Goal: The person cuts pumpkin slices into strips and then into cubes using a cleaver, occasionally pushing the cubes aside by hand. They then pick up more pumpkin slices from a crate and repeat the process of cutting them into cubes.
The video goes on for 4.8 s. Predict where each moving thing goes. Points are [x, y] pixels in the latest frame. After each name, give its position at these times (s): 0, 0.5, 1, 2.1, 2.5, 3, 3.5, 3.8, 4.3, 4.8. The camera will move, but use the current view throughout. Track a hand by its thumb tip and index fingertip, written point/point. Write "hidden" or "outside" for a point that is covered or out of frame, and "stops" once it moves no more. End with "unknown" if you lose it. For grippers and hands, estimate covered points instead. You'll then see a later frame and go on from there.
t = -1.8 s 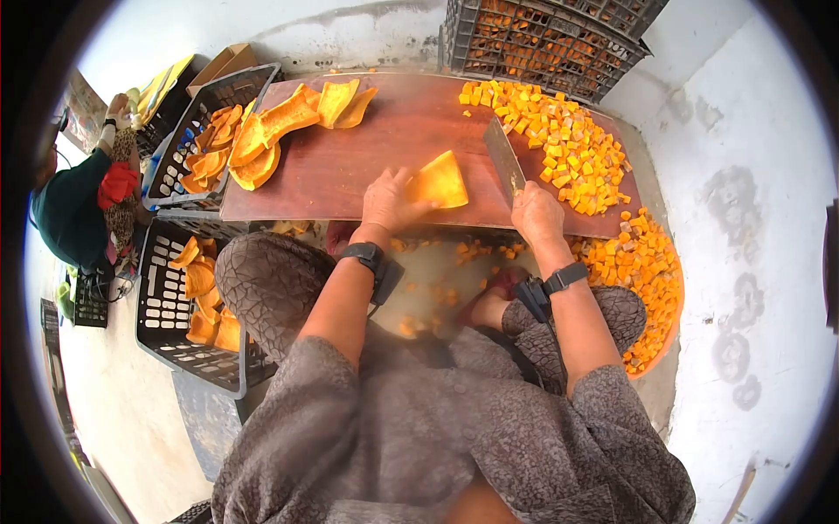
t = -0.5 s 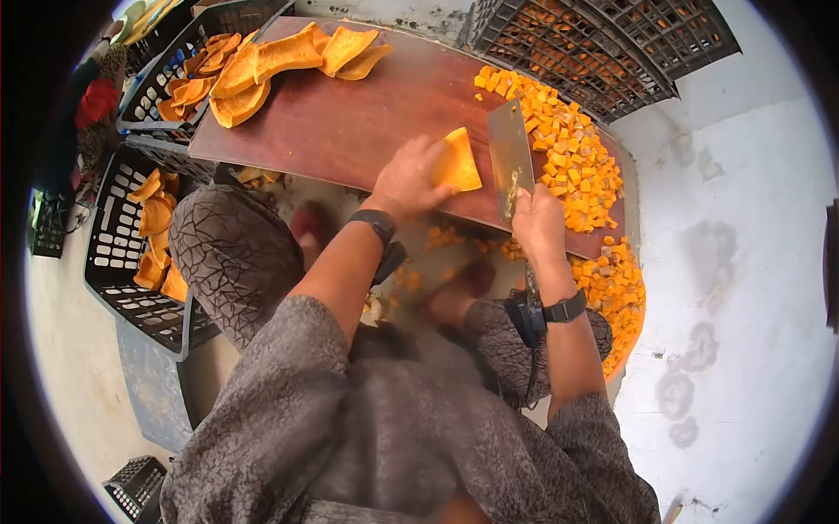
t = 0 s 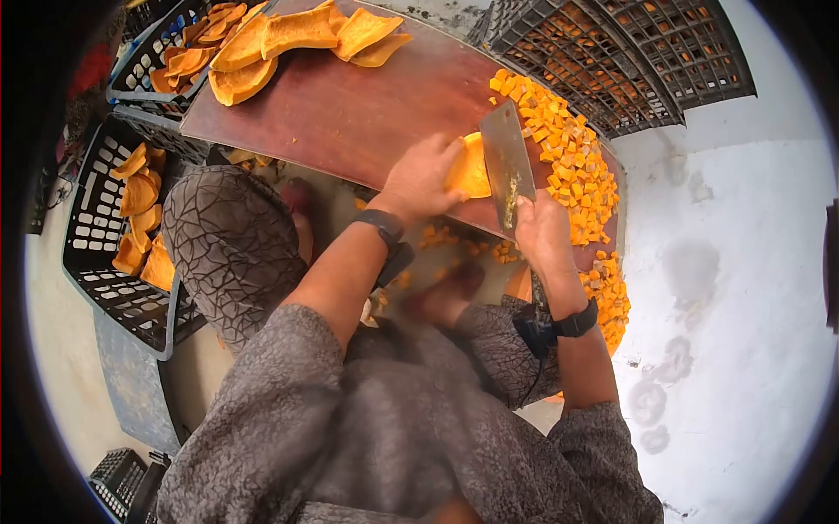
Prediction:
steel cleaver: [507, 160] [501, 154] [499, 152] [495, 142] [489, 136] [486, 136] [494, 146] [505, 172] [502, 162] [501, 164]
right hand: [519, 198]/[527, 207] [517, 192]/[525, 202] [516, 186]/[524, 193] [513, 174]/[517, 189] [504, 167]/[509, 183] [500, 165]/[509, 182] [506, 177]/[513, 189] [514, 214]/[517, 220] [512, 200]/[519, 205] [511, 208]/[518, 206]

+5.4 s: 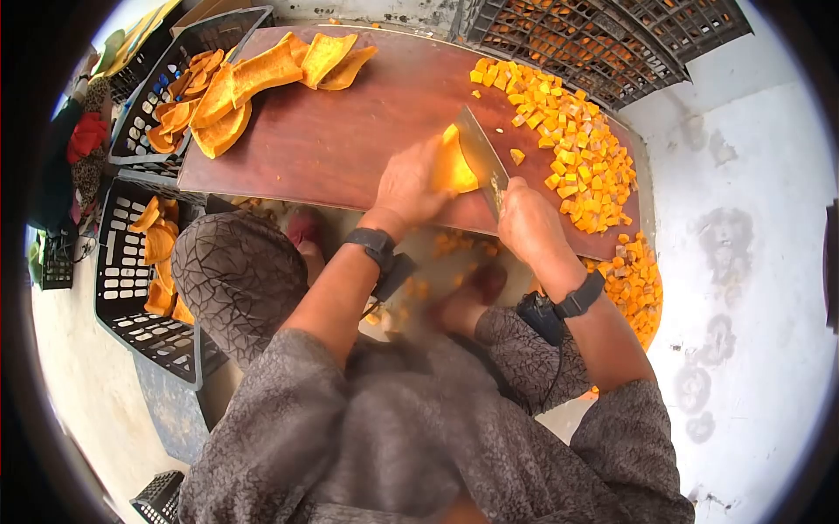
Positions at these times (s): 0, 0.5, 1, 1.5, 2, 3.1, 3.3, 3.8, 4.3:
steel cleaver: [482, 157] [482, 158] [482, 154] [475, 135] [477, 148] [478, 151] [475, 155] [466, 148] [473, 149]
wide orange pumpkin slice: [454, 164] [453, 164] [456, 166] [459, 169] [458, 172] [448, 174] stops
left hand: [450, 190]/[440, 136] [447, 193]/[444, 138] [450, 195]/[448, 140] [451, 199]/[453, 146] [438, 178]/[442, 147] [428, 168]/[428, 150] [430, 168]/[427, 153] [430, 170]/[426, 162] [433, 172]/[430, 166]
right hand: [506, 202]/[513, 201] [504, 198]/[511, 197] [500, 197]/[507, 197] [496, 180]/[498, 179] [495, 193]/[497, 190] [505, 193]/[512, 194] [501, 195]/[509, 197] [488, 178]/[496, 182] [499, 176]/[504, 191]

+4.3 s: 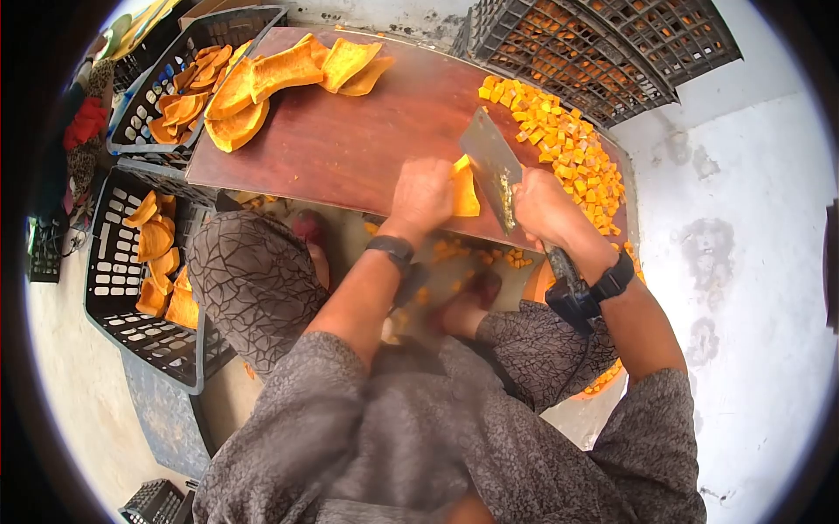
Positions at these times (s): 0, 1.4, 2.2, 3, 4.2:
steel cleaver: [493, 161] [480, 164] [480, 169] [473, 164] [485, 165]
right hand: [516, 186]/[519, 201] [492, 205]/[498, 208] [493, 214]/[499, 215] [481, 207]/[489, 208] [503, 207]/[512, 211]

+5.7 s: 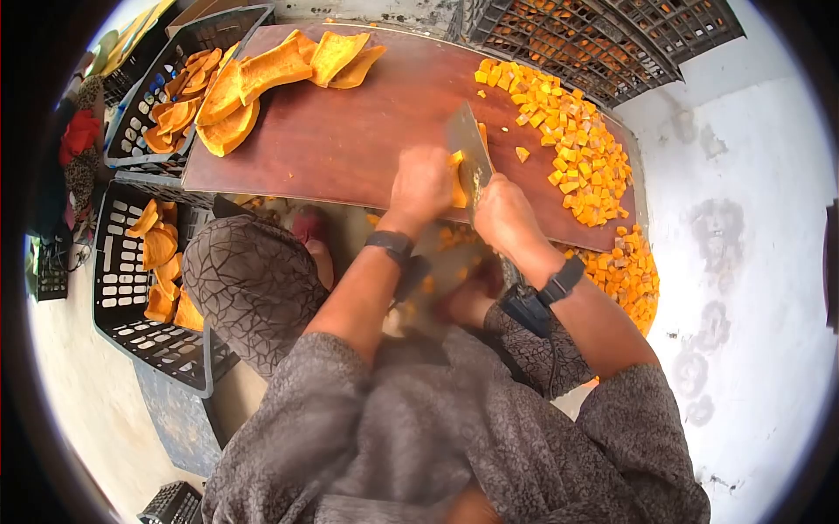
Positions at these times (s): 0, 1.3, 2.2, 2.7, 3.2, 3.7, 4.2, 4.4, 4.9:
steel cleaver: [469, 151] [463, 141] [475, 133] [482, 143] [470, 152] [472, 161] [459, 135] [468, 147] [458, 152]
left hand: [449, 169]/[446, 158] [444, 166]/[444, 154] [441, 159]/[438, 144] [426, 169]/[421, 154] [429, 172]/[425, 163] [434, 171]/[427, 166] stops
right hand: [482, 188]/[488, 190] [481, 184]/[484, 182] [486, 163]/[489, 166] [501, 179]/[505, 186] [495, 193]/[503, 196] [500, 200]/[510, 204] [481, 165]/[490, 170] [492, 179]/[497, 188] [478, 186]/[486, 194]

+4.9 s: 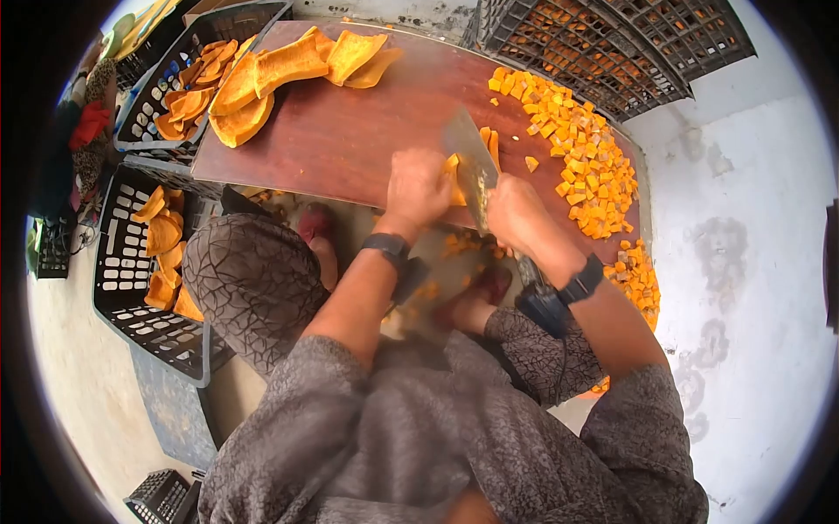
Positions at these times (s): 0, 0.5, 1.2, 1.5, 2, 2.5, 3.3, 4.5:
steel cleaver: [469, 159] [466, 153] [457, 147] [456, 144] [466, 134] [468, 141] [559, 194] [560, 194]
wide orange pumpkin slice: [454, 181] [453, 181] [449, 180] [447, 168] [433, 153] [367, 115] stops
orange pumpkin strip: [494, 148] [494, 148] [494, 148] [494, 148] [494, 148] [494, 148] [505, 164] [478, 134]
orange pumpkin strip: [484, 141] [484, 141] [484, 141] [484, 141] [484, 141] [484, 141] [497, 165] [475, 148]
orange pumpkin strip: hidden hidden hidden hidden hidden hidden [489, 169] [471, 165]
left hand: [445, 176]/[443, 167] [443, 176]/[443, 164] [440, 177]/[440, 163] [440, 168]/[437, 157] [428, 152]/[418, 144] [365, 116]/[345, 108] [475, 177]/[510, 164] [455, 181]/[460, 164]
right hand: [487, 193]/[494, 202] [482, 195]/[488, 199] [471, 188]/[478, 188] [472, 185]/[477, 185] [480, 179]/[483, 176] [482, 173]/[488, 178] [559, 231]/[564, 230] [552, 235]/[558, 238]

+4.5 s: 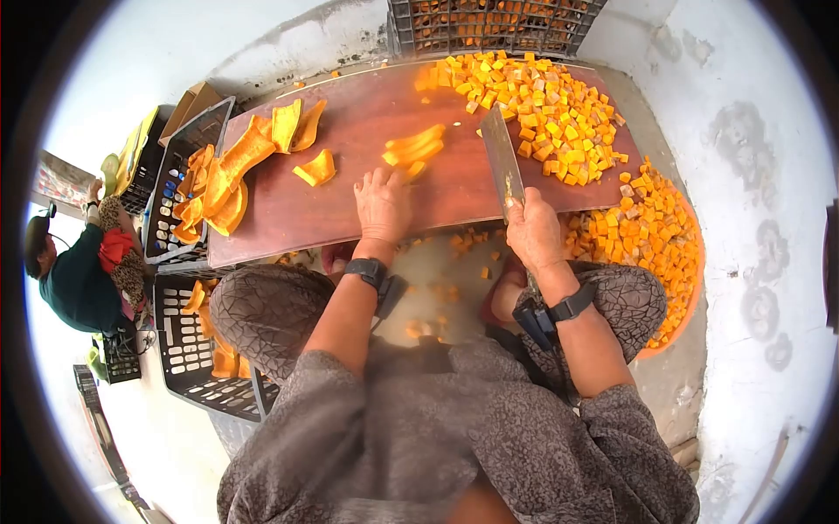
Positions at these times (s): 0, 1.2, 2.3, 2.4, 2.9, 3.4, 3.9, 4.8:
steel cleaver: [502, 157] [491, 169] [469, 159] [470, 157] [474, 143] [469, 169] [484, 142] [462, 160]
orange pumpkin strip: [412, 170] [463, 180] [458, 179] stops
left hand: [404, 191]/[401, 174] [451, 197]/[456, 187] [444, 199]/[448, 188] [445, 197]/[449, 188] [443, 197]/[448, 189] [448, 194]/[453, 185] stops
right hand: [511, 202]/[523, 202] [516, 210]/[525, 211] [494, 203]/[502, 201] [492, 198]/[501, 197] [494, 184]/[501, 185] [491, 206]/[505, 210] [495, 174]/[506, 179] [481, 197]/[493, 200]

